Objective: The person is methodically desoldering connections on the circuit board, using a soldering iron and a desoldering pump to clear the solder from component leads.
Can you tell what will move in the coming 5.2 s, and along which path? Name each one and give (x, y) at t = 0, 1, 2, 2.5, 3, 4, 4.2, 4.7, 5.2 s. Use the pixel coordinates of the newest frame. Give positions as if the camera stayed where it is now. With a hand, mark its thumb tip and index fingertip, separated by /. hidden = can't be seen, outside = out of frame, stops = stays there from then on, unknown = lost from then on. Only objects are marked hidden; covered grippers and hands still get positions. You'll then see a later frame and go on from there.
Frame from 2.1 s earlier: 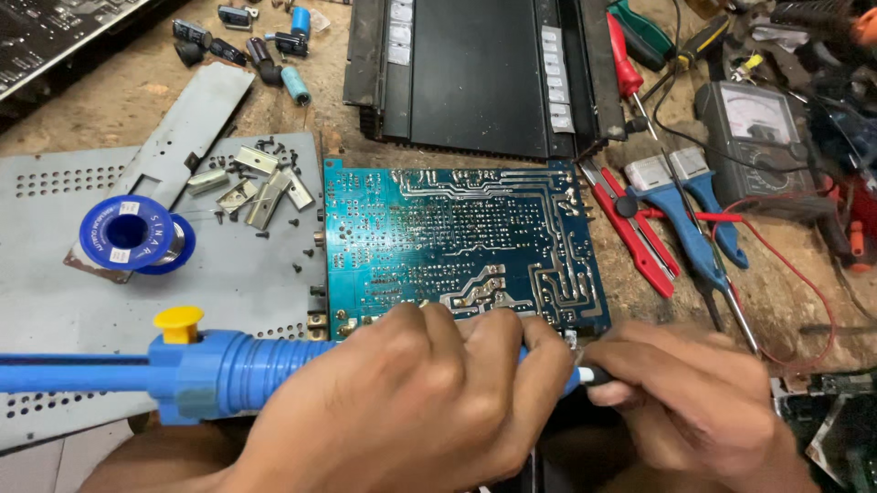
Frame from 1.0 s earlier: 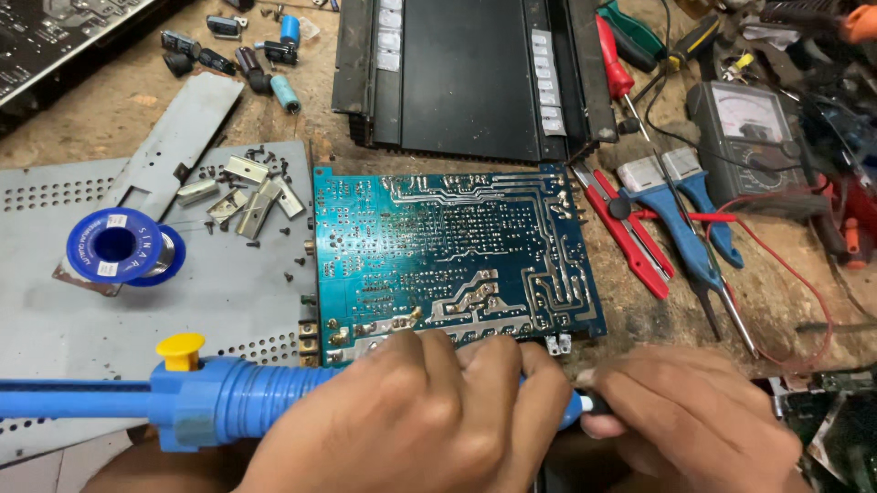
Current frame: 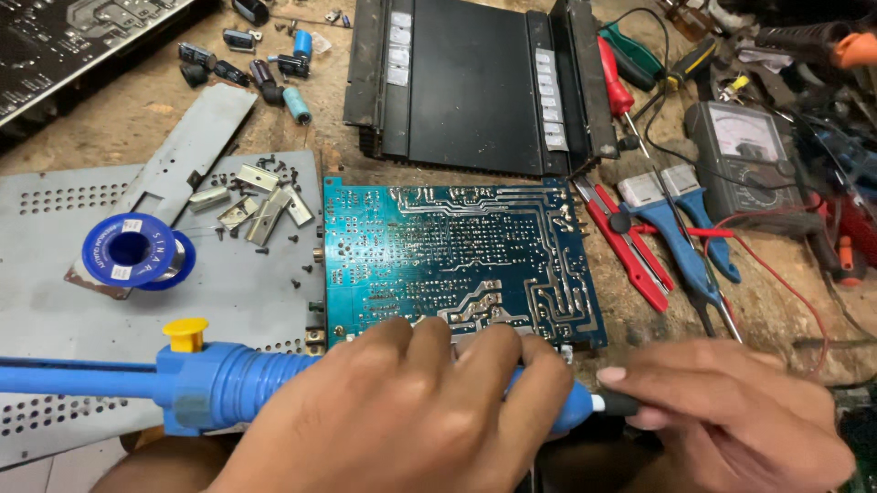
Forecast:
blue desoldering pump: (258, 388) (285, 397) (276, 392) (303, 368) (284, 391) (329, 339) (330, 336) (323, 347) (304, 360)
left hand: (533, 380)/(514, 363) (533, 389)/(518, 405) (549, 395)/(510, 390) (520, 368)/(473, 351) (499, 361)/(471, 396) (532, 381)/(508, 378) (539, 380)/(504, 383) (484, 347)/(501, 361) (479, 355)/(484, 371)
right hand: (627, 371)/(611, 372) (613, 450)/(603, 439) (593, 424)/(607, 435) (613, 392)/(624, 365) (606, 408)/(590, 382) (616, 450)/(645, 399) (636, 460)/(682, 408) (630, 428)/(648, 391) (618, 421)/(621, 393)

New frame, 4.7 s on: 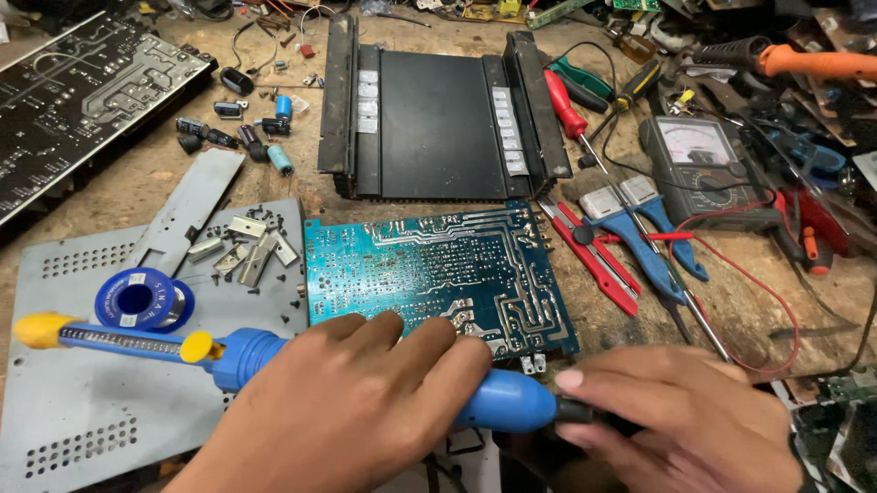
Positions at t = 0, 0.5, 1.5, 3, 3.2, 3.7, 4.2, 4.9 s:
blue desoldering pump: (288, 367) (273, 381) (257, 393) (382, 306) (528, 264) (597, 415) (641, 168) (573, 176)
left hand: (436, 357)/(448, 368) (433, 366)/(436, 379) (428, 365)/(427, 395) (423, 297)/(424, 298) (393, 289)/(376, 165) outside/(405, 408) (471, 406)/(464, 335) (435, 408)/(447, 300)
right hand: (561, 417)/(570, 381) (552, 412)/(559, 389) (566, 413)/(541, 389) (582, 341)/(570, 290) (700, 317)/(675, 264) (639, 393)/(634, 344) (641, 228)/(662, 218) (627, 239)/(637, 197)

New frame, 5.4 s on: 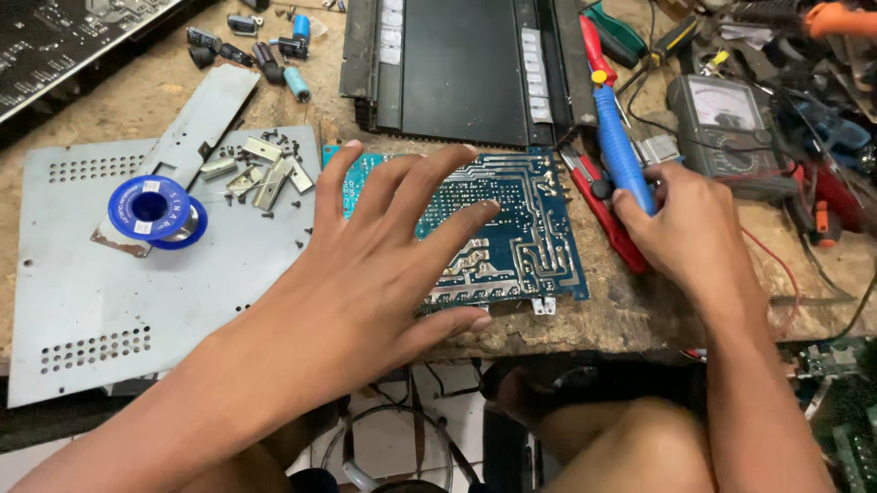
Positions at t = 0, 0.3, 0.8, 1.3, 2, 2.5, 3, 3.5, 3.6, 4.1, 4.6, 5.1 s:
blue desoldering pump: (608, 112) outside (621, 343) (641, 257) (674, 120) (482, 95) (470, 70) (481, 113) (483, 108) (436, 86) (433, 66) (384, 77)
orange-handled soldering iron: (825, 21) (825, 21) (825, 21) (825, 21) (825, 21) (825, 21) (849, 19) outside outside outside outside (778, 220)
left hand: (487, 315)/(486, 213) (594, 318)/(566, 129) (507, 333)/(524, 310) (454, 420)/(446, 435) (697, 189)/(608, 141) (560, 104)/(533, 105) (457, 56)/(505, 64) (406, 49)/(526, 104) (426, 42)/(524, 97) (439, 56)/(489, 65) (486, 36)/(477, 41) (392, 45)/(433, 57)
right hand: (622, 197)/(639, 183) (752, 186)/(738, 154) (812, 443)/(773, 387) outside/(636, 492) (819, 108)/(842, 85) outside (868, 33)/(846, 35) outside outside outside outside (840, 237)/(843, 231)

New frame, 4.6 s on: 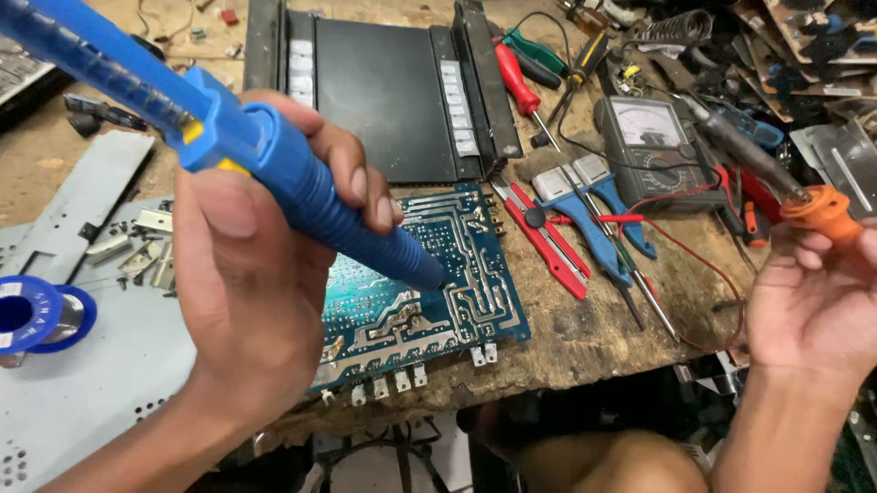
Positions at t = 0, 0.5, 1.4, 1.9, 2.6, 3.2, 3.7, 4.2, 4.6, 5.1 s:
blue desoldering pump: (274, 162) (226, 176) (247, 219) (286, 229) (293, 230) (304, 234) (305, 228) (302, 220) (346, 220) (361, 221)
orange-handled soldering iron: (818, 212) (688, 261) (575, 298) (581, 297) (585, 298) (591, 305) (604, 315) stops
left hand: (220, 196)/(313, 134) (142, 191)/(280, 146) (156, 233)/(299, 175) (215, 224)/(329, 179) (229, 227)/(329, 178) (248, 235)/(336, 184) (300, 232)/(371, 184) (302, 242)/(362, 191) (361, 229)/(398, 177) (372, 232)/(406, 172)
right hand: (864, 235)/(864, 232) (761, 263)/(764, 255) (656, 280)/(654, 268) (660, 282)/(657, 270) (666, 281)/(664, 273) (672, 293)/(671, 279) (687, 312)/(685, 295) stops

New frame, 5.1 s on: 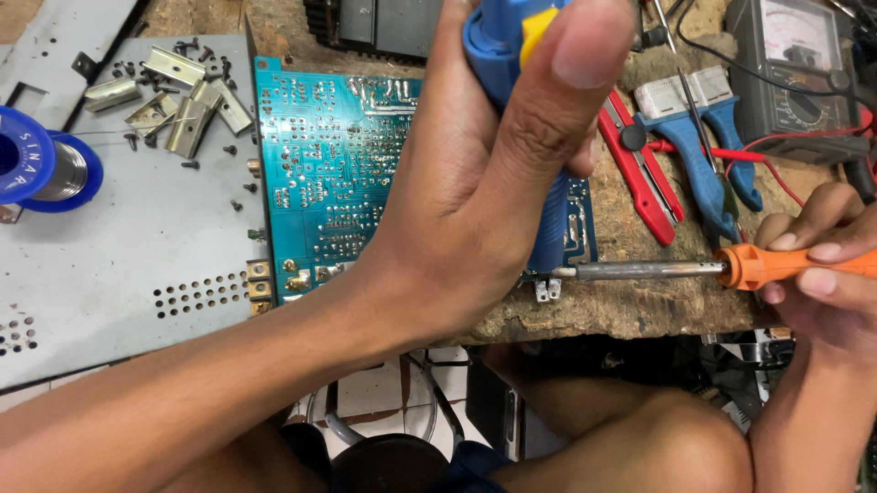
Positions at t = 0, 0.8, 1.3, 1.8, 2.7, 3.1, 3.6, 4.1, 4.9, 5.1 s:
blue desoldering pump: (510, 62) outside (460, 190) (488, 296) (527, 438) (534, 227) hidden outside (438, 26) (444, 35)
orange-handled soldering iron: (743, 266) hidden hidden outside (781, 294) (822, 255) (859, 217) (756, 267) (750, 277) (746, 275)
left hand: (576, 61)/outside (495, 239)/(408, 133) (443, 217)/(415, 186) (449, 265)/(444, 293) (549, 388)/(536, 416) (581, 297)/(511, 225) unknown

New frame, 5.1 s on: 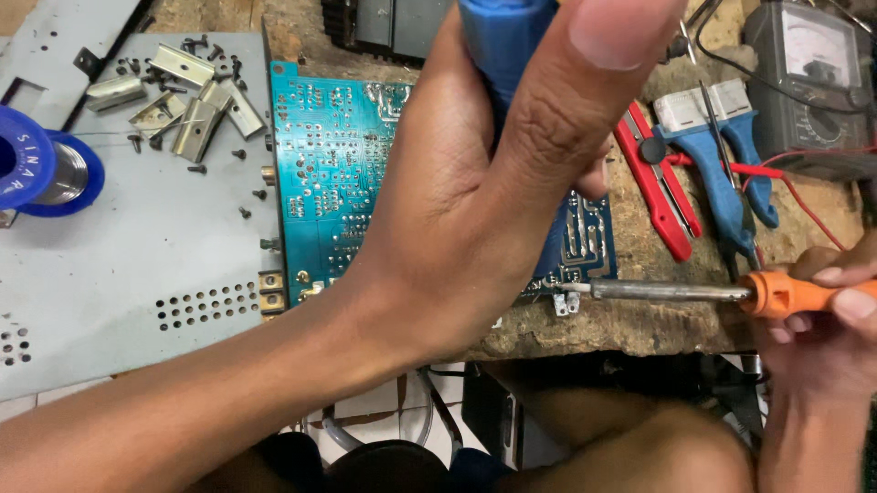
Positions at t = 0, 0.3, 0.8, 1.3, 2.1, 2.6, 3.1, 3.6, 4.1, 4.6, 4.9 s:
blue desoldering pump: (510, 48) (535, 59) (554, 72) (556, 79) (525, 93) (397, 8) (580, 277) (567, 370) (554, 480) (593, 386) (727, 78)
orange-handled soldering iron: (770, 294) (758, 288) (751, 288) (751, 288) (753, 290) (814, 277) outside outside (803, 375) hidden hidden
right hand: (844, 298)/(833, 284) (827, 294)/(817, 282) (818, 297)/(805, 282) (820, 297)/(806, 282) (826, 299)/(808, 283) unknown

